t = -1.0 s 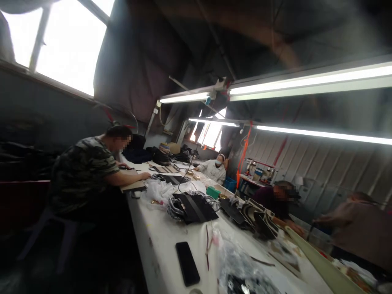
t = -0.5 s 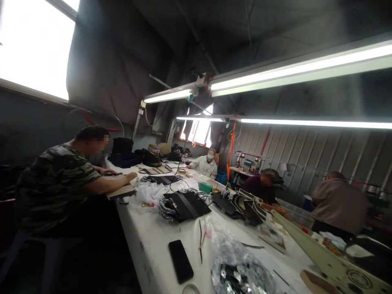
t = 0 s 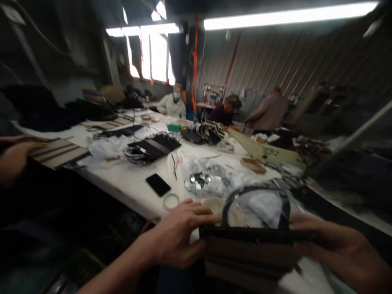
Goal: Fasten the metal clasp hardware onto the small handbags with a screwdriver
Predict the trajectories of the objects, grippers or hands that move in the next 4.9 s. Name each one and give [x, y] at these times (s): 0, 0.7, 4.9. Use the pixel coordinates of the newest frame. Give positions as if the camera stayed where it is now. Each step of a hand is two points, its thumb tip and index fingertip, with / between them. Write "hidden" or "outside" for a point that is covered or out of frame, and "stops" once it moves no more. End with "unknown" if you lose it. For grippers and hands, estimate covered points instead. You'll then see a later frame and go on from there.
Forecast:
small tan handbag with black trim: [251, 263] [230, 236] hidden
left hand: [217, 252]/[227, 241] [212, 221]/[202, 230] unknown

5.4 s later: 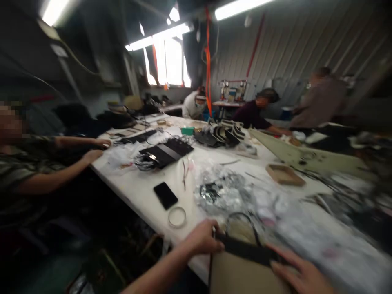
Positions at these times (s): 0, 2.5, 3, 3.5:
small tan handbag with black trim: [245, 274] outside [257, 291] outside
left hand: [223, 253]/[220, 237] [229, 248]/[224, 237] [237, 251]/[225, 235] [230, 248]/[224, 236]

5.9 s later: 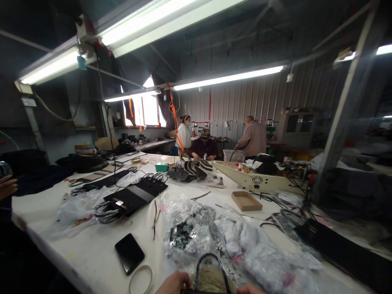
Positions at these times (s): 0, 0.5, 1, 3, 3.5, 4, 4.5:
small tan handbag with black trim: [209, 289] [211, 288] outside hidden [209, 293] outside outside

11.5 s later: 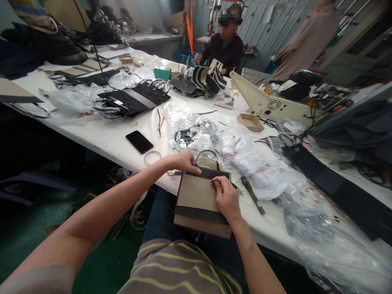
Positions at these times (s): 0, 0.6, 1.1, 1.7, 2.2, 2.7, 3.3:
small silver metal clasp: [214, 182] [213, 183] [214, 182] [210, 180] [206, 176] stops
left hand: [201, 172]/[190, 167] [206, 162]/[197, 164] [208, 178]/[205, 177] [201, 180]/[203, 179] stops
right hand: [217, 182]/[213, 183] [217, 182]/[213, 183] [218, 181]/[213, 183] [216, 180]/[211, 182] [211, 175]/[207, 177] stops

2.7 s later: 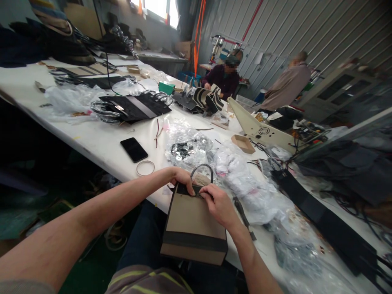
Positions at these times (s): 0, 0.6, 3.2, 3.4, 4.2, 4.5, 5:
small tan handbag with black trim: [193, 223] [192, 221] [196, 203] [198, 220] [196, 222] stops
right hand: [204, 192]/[201, 195] [206, 194]/[199, 194] [200, 199]/[201, 200] [205, 200]/[201, 199] stops

